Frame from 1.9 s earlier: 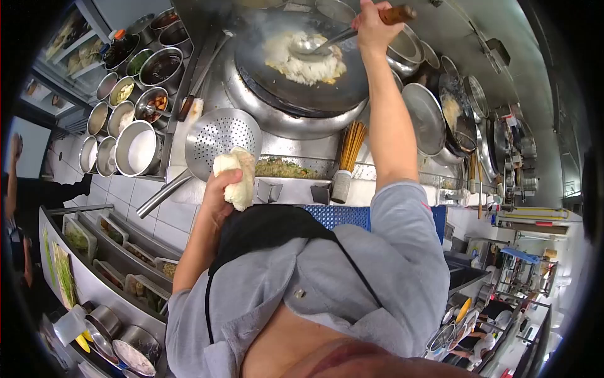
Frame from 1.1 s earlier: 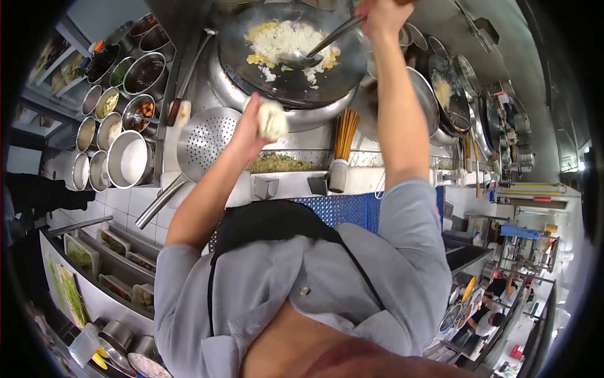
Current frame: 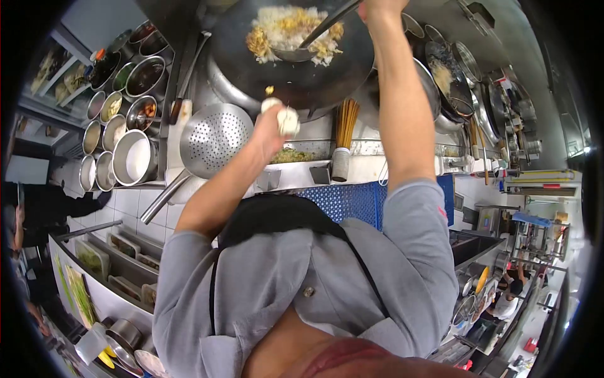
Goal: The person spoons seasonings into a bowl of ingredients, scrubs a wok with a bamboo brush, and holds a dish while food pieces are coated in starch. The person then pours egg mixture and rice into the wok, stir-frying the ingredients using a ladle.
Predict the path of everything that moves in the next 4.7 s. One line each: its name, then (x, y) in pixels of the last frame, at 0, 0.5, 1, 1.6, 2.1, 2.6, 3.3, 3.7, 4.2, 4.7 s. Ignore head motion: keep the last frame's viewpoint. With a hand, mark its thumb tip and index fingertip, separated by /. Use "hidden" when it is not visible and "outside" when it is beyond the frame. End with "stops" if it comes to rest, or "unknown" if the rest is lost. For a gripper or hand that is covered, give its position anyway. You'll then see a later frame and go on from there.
steel ladle with wooden handle: (328, 23) (339, 26) (302, 20) (340, 31) (321, 38) (322, 44) (323, 58) (332, 35) (344, 41) (322, 28)
large black wok: (291, 47) (285, 46) (278, 46) (281, 46) (285, 49) (284, 54) (281, 64) (276, 73) (285, 48) (283, 48)
folded white cloth: (284, 118) (277, 91) (279, 92) (279, 92) (281, 92) (282, 100) (282, 113) (275, 160) (277, 107) (271, 92)
left hand: (281, 109)/(286, 108) (274, 79)/(280, 82) (275, 79)/(283, 84) (278, 78)/(284, 82) (275, 77)/(283, 78) unknown
right hand: outside (383, 3)/(392, 19) outside outside outside unknown

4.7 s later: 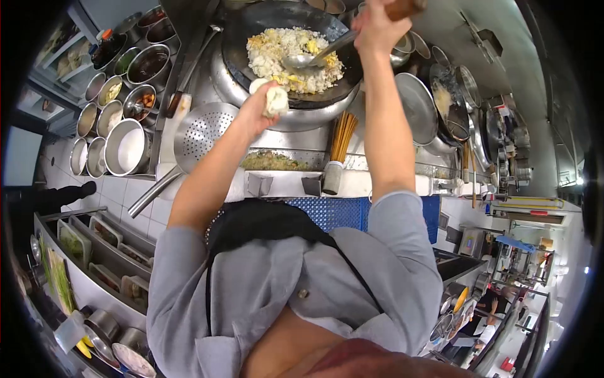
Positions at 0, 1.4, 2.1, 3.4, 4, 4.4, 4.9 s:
steel ladle with wooden handle: (338, 43) (332, 30) (359, 46) (367, 54) (334, 25) (305, 16) (320, 37)
folded white cloth: (274, 98) (295, 123) (280, 102) (275, 106) (278, 117) (294, 123) (295, 127)
left hand: (279, 91)/(280, 94) (292, 131)/(295, 114) (277, 82)/(286, 93) (271, 95)/(276, 97) (285, 104)/(285, 104) (293, 129)/(296, 112) (292, 130)/(295, 114)
right hand: (370, 1)/(377, 16) outside (418, 5)/(422, 15) outside outside/(367, 6) outside outside

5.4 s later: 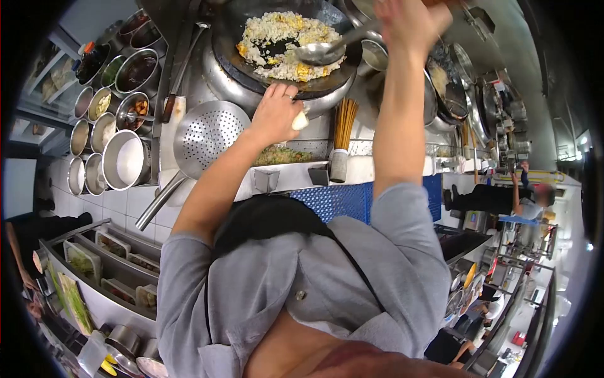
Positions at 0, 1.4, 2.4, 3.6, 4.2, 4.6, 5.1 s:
steel ladle with wooden handle: (349, 38) (317, 8) (354, 35) (381, 54) (343, 29) (321, 20) (318, 34)
folded white cloth: (299, 119) (301, 120) (279, 95) (283, 131) (282, 102) (305, 117) (305, 118)
left hand: (297, 124)/(298, 108) (297, 127)/(297, 108) (278, 76)/(285, 87) (277, 107)/(285, 108) (287, 88)/(289, 92) (304, 123)/(306, 104) (301, 127)/(305, 107)
right hand: outside outside outside outside outside outside outside/(349, 3)

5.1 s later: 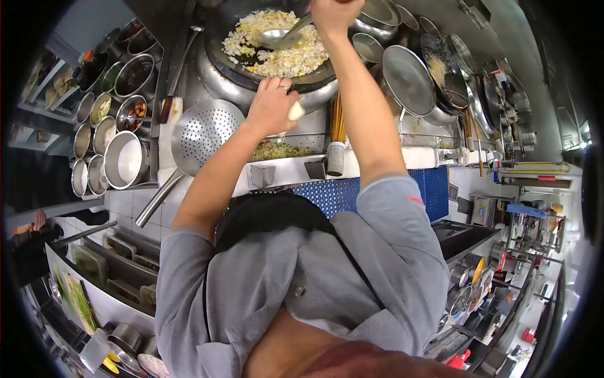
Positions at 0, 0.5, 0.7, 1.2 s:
steel ladle with wooden handle: (298, 26) (328, 26) (328, 30) (318, 11)
right hand: outside outside outside/(381, 2) outside

